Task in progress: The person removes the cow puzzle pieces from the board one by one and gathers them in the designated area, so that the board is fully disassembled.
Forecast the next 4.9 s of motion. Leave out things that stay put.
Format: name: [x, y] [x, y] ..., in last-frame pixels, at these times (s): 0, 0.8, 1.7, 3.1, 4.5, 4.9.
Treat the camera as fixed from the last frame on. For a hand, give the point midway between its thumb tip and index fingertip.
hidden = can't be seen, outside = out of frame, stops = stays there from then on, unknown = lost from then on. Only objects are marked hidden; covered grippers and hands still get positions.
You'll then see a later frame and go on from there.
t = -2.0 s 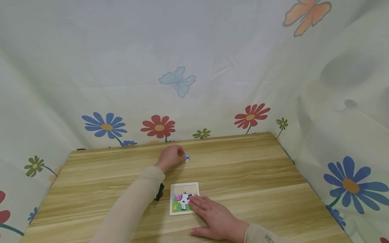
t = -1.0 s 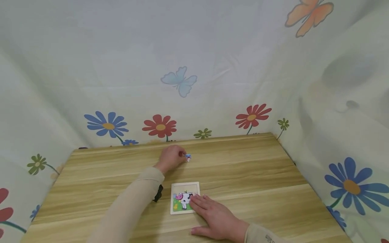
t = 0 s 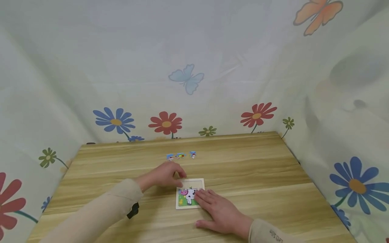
left hand: [181, 179] [178, 188] [177, 191] [177, 189] stops

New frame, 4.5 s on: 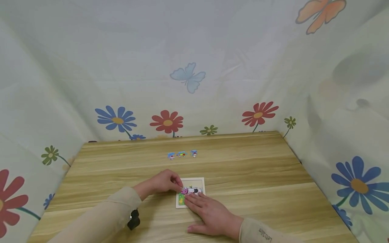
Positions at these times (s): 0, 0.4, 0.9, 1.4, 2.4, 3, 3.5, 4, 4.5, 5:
pink cow snout puzzle piece: [184, 191] [184, 191] [184, 191] [184, 190] [184, 191] [184, 191] [184, 190] [181, 186] [179, 177] [173, 167]
left hand: [178, 186] [179, 185] [178, 186] [178, 186] [179, 186] [178, 187] [177, 187] [174, 182] [173, 174] [168, 163]

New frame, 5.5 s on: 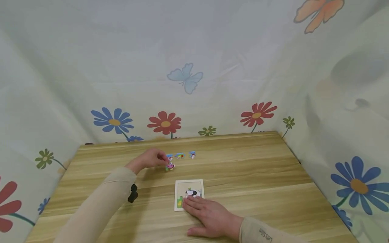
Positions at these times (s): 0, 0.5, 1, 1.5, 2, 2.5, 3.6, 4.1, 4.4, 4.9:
left hand: [165, 162] [166, 162] [166, 162] [166, 164] [165, 164] [171, 165] [183, 185] [183, 185] stops

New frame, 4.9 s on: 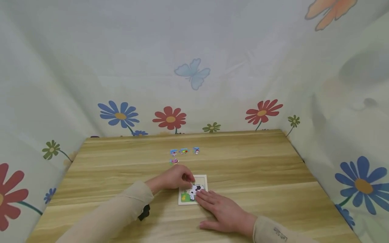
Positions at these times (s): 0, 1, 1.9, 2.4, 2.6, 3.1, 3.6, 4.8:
white cow body puzzle piece: [193, 189] [193, 189] [194, 189] [193, 188] [193, 188] [191, 183] [189, 172] [186, 161]
left hand: [189, 182] [190, 182] [191, 182] [191, 181] [191, 180] [189, 174] [187, 163] [182, 154]

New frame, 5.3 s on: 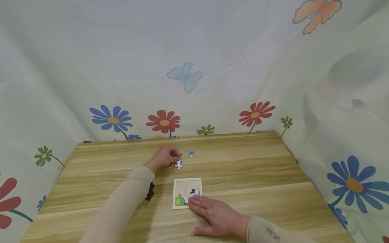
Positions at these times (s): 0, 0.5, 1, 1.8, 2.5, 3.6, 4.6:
left hand: [176, 158] [176, 158] [175, 162] [176, 161] [186, 177] [189, 185] [190, 188]

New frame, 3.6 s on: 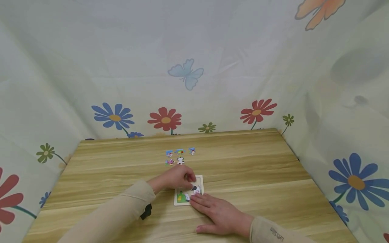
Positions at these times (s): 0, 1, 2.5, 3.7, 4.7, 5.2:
black-spotted cow rump puzzle piece: [196, 188] [197, 188] [196, 168] [193, 159] stops
left hand: [190, 182] [191, 185] [190, 165] [188, 154] stops

